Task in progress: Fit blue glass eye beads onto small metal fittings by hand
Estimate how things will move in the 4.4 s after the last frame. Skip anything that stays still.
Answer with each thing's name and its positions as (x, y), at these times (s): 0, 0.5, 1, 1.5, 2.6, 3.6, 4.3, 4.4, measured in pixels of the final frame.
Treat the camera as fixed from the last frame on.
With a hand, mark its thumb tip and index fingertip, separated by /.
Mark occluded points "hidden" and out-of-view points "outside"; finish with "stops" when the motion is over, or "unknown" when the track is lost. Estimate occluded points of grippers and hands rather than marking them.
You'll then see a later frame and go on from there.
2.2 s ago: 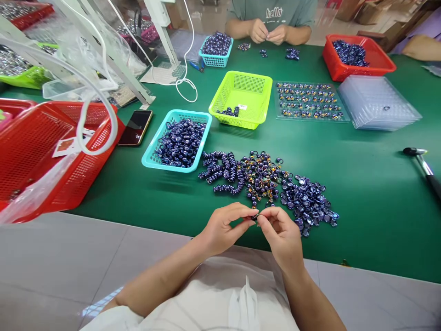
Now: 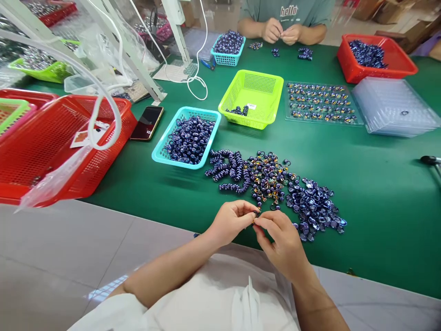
left hand: (258, 217)/(259, 214) (259, 220)/(260, 216) (261, 223)/(263, 220) (266, 222)/(266, 218) (260, 218)/(260, 216) (260, 223)/(264, 218) stops
right hand: (259, 228)/(253, 223) (268, 228)/(262, 224) (264, 231)/(259, 229) (267, 227)/(266, 227) (269, 233)/(256, 233) (268, 228)/(264, 222) stops

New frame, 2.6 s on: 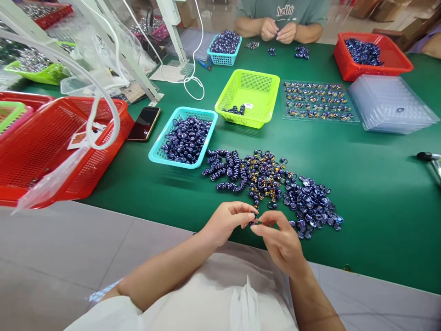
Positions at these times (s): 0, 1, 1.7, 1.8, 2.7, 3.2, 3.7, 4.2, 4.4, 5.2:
blue metal cap: hidden hidden hidden hidden hidden hidden hidden (290, 213) (290, 215) (264, 217)
left hand: (256, 216)/(257, 214) (256, 221)/(261, 216) (254, 222)/(260, 218) (253, 222)/(260, 217) (255, 225)/(262, 222) (255, 224)/(263, 223) (256, 218)/(260, 214) (257, 215)/(258, 211) (260, 215)/(260, 211) (261, 216)/(261, 210)
right hand: (265, 230)/(252, 231) (265, 225)/(260, 220) (263, 226)/(258, 220) (263, 226)/(257, 220) (263, 225)/(258, 225) (268, 224)/(261, 224) (291, 221)/(292, 220) (294, 217)/(290, 211) (294, 218)/(290, 214) (267, 221)/(264, 219)

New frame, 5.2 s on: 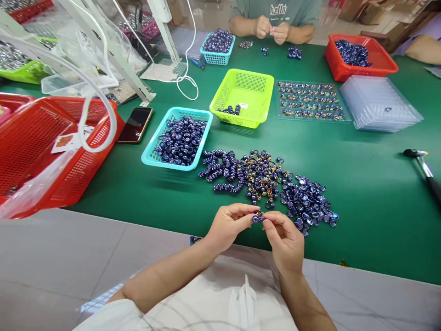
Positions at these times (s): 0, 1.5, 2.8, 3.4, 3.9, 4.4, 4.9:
blue metal shell fitting: (259, 214) (256, 221) (262, 233) (255, 222) hidden hidden hidden
blue eye bead with gold tab: (256, 219) (258, 228) (263, 241) (255, 223) hidden hidden hidden
blue metal cap: (262, 217) (256, 219) (262, 232) (255, 221) hidden hidden hidden
blue eye bead with gold tab: hidden hidden hidden hidden (271, 200) (268, 209) (262, 221)
left hand: (259, 217)/(259, 211) (254, 224)/(260, 219) (264, 247)/(271, 223) (252, 229)/(257, 220) (183, 157)/(180, 145) (252, 215)/(261, 208) (259, 223)/(261, 216)
right hand: (266, 222)/(262, 219) (257, 224)/(255, 214) (259, 237)/(254, 232) (255, 220)/(244, 213) (277, 208)/(273, 197) (270, 211)/(267, 211) (268, 221)/(264, 216)

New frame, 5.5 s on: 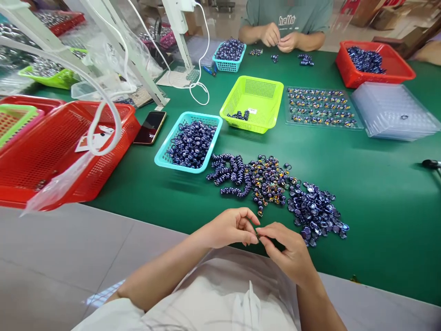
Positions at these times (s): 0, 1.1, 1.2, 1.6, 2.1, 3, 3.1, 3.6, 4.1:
blue eye bead with gold tab: (258, 236) (257, 234) (261, 231) (261, 231) (264, 233) (264, 230) (263, 230) (264, 236) (257, 223)
blue metal shell fitting: hidden (219, 193) (225, 200) (258, 220) (262, 219) (263, 227) (263, 227) (263, 226) (256, 220)
left hand: (260, 242)/(257, 227) (219, 196)/(223, 191) (225, 202)/(229, 197) (262, 228)/(264, 219) (263, 223)/(262, 216) (264, 233)/(271, 224) (264, 234)/(271, 225) (263, 231)/(266, 224) (258, 221)/(258, 217)
right hand: (264, 240)/(256, 234) (265, 233)/(262, 238) (267, 231)/(265, 234) (268, 233)/(265, 235) (269, 236)/(268, 236) (269, 227)/(268, 234) (268, 228)/(268, 234) (264, 225)/(269, 229) (268, 227)/(265, 223)

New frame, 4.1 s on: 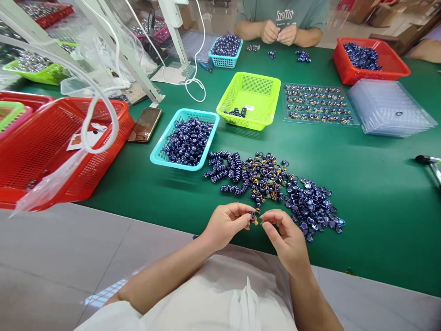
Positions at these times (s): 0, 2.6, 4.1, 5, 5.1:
blue eye bead with gold tab: (255, 220) hidden (259, 228) (264, 231) (260, 224)
blue metal shell fitting: (254, 216) (259, 218) (261, 222) (266, 225) (262, 218)
left hand: (255, 217)/(256, 214) (259, 221)/(264, 215) (258, 224)/(265, 219) (262, 226)/(269, 224) (260, 221)/(265, 217)

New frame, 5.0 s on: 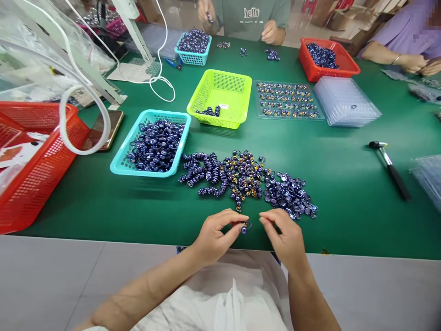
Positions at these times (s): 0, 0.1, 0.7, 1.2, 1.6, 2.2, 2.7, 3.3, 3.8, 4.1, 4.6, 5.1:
blue eye bead with gold tab: (244, 230) (240, 223) (238, 219) (238, 223) (238, 225) (243, 235) (243, 238) (245, 243) (235, 227) (209, 198) hidden hidden
blue metal shell fitting: (246, 223) (242, 217) (241, 214) (241, 216) (241, 219) (242, 226) (244, 229) (246, 235) (238, 221) (210, 196) hidden hidden
blue metal cap: hidden (274, 212) (249, 223) (243, 217) (242, 218) (243, 225) (244, 227) (246, 233) (238, 219) (210, 196) hidden hidden
blue eye bead with gold tab: hidden hidden hidden hidden hidden hidden hidden hidden hidden hidden (250, 208) (240, 210)
left hand: (242, 224)/(249, 221) (240, 220)/(246, 215) (240, 215)/(243, 209) (241, 218)/(242, 212) (238, 220)/(245, 213) (240, 228)/(248, 223) (242, 231)/(239, 225) (247, 252)/(254, 222) (238, 239)/(240, 216) (203, 205)/(207, 196) (174, 171)/(175, 158) (242, 225)/(243, 211)
right hand: (265, 220)/(260, 218) (275, 215)/(271, 211) (256, 225)/(250, 224) (248, 222)/(243, 215) (246, 223)/(243, 217) (243, 226)/(240, 220) (245, 231)/(236, 218) (244, 238)/(238, 233) (240, 225)/(232, 218) (230, 224)/(226, 200) (252, 209)/(249, 206) (245, 216)/(242, 215)

